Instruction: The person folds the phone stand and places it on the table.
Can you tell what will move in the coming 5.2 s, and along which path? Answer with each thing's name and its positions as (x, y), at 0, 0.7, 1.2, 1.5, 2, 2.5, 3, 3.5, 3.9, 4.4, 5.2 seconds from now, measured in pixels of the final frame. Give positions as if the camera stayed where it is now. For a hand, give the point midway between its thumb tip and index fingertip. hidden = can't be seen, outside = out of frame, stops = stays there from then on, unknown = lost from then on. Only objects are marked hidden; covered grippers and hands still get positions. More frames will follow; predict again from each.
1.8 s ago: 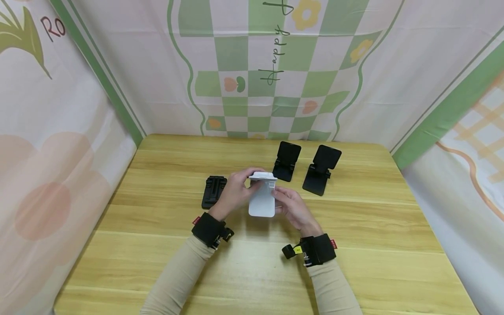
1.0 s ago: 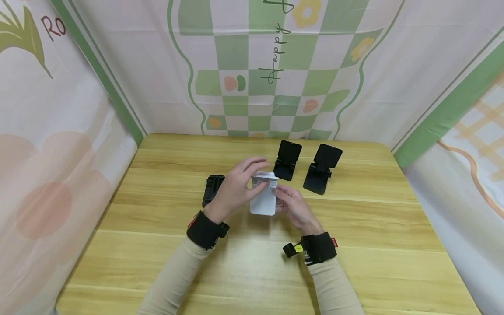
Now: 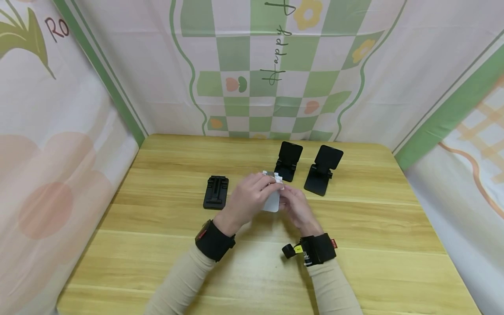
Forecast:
left hand: (284, 186) (283, 194) (283, 199) (284, 202) (281, 198) (261, 179) (267, 186) stops

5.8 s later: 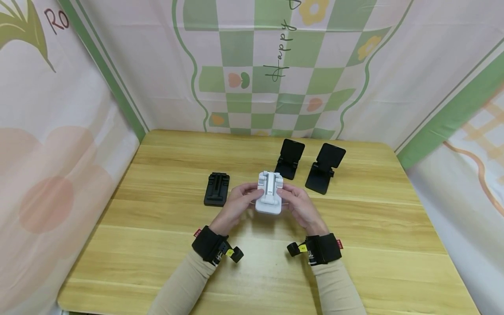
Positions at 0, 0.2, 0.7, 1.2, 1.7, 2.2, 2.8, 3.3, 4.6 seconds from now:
white folding phone stand: (269, 192) (269, 192) (268, 193) (263, 191) (240, 190) (212, 185) (194, 184) (190, 186) (190, 187)
left hand: (271, 188) (271, 188) (270, 189) (264, 188) (240, 186) (212, 180) (193, 179) (190, 181) (188, 184)

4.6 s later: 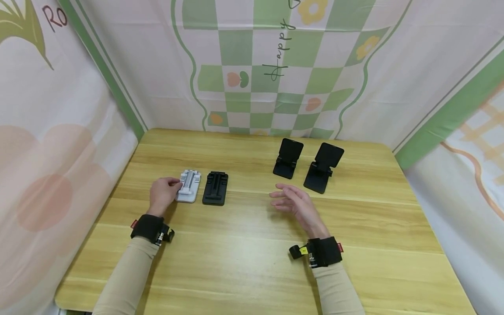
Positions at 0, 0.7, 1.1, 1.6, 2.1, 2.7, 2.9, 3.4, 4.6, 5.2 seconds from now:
left hand: (187, 183) (188, 182) (196, 179) (221, 187) (232, 195) (253, 206) (255, 207) (258, 210) (253, 194) (252, 183)
right hand: (288, 188) (291, 186) (301, 176) (306, 164) (305, 159) (304, 152) (301, 153) (300, 152) (302, 149) (297, 156)

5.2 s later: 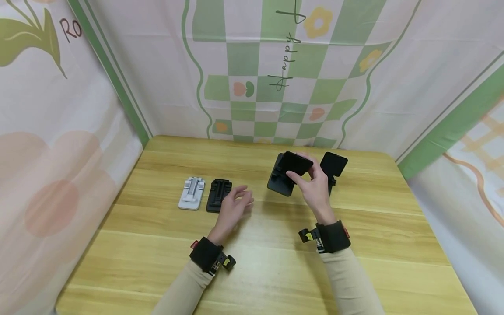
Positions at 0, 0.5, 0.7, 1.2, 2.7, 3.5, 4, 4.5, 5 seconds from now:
black folding phone stand: (287, 172) (284, 186) (283, 189) (279, 193) (279, 196) stops
left hand: (257, 190) (268, 191) (272, 193) (278, 198) (278, 201) stops
right hand: (302, 164) (297, 177) (295, 181) (290, 184) stops

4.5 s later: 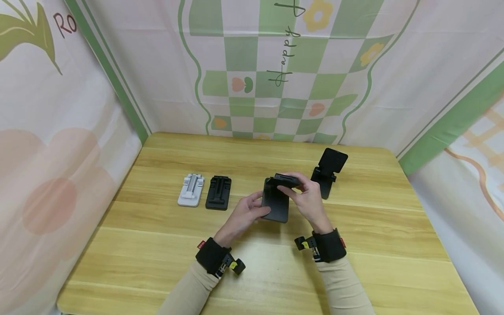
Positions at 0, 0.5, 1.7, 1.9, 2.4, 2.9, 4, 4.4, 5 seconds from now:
black folding phone stand: (277, 196) (278, 197) (275, 197) (274, 197) (272, 197) (273, 197) (271, 190) stops
left hand: (278, 201) (278, 201) (276, 198) (276, 199) (275, 198) (275, 198) (274, 194) stops
right hand: (289, 183) (289, 183) (284, 182) (284, 182) (283, 187) (283, 188) (278, 195) (277, 197) (275, 198)

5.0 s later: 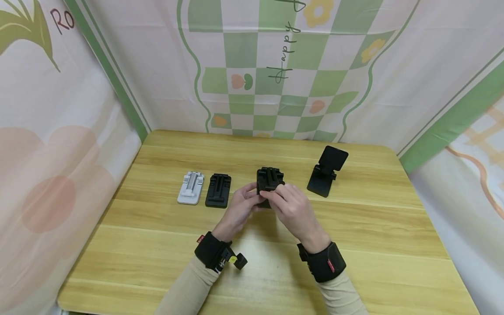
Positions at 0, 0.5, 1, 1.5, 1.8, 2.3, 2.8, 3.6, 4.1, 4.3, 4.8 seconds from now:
right hand: (275, 196) (288, 182) (298, 174) (295, 176) (293, 178) (293, 178) (290, 180) (288, 181) stops

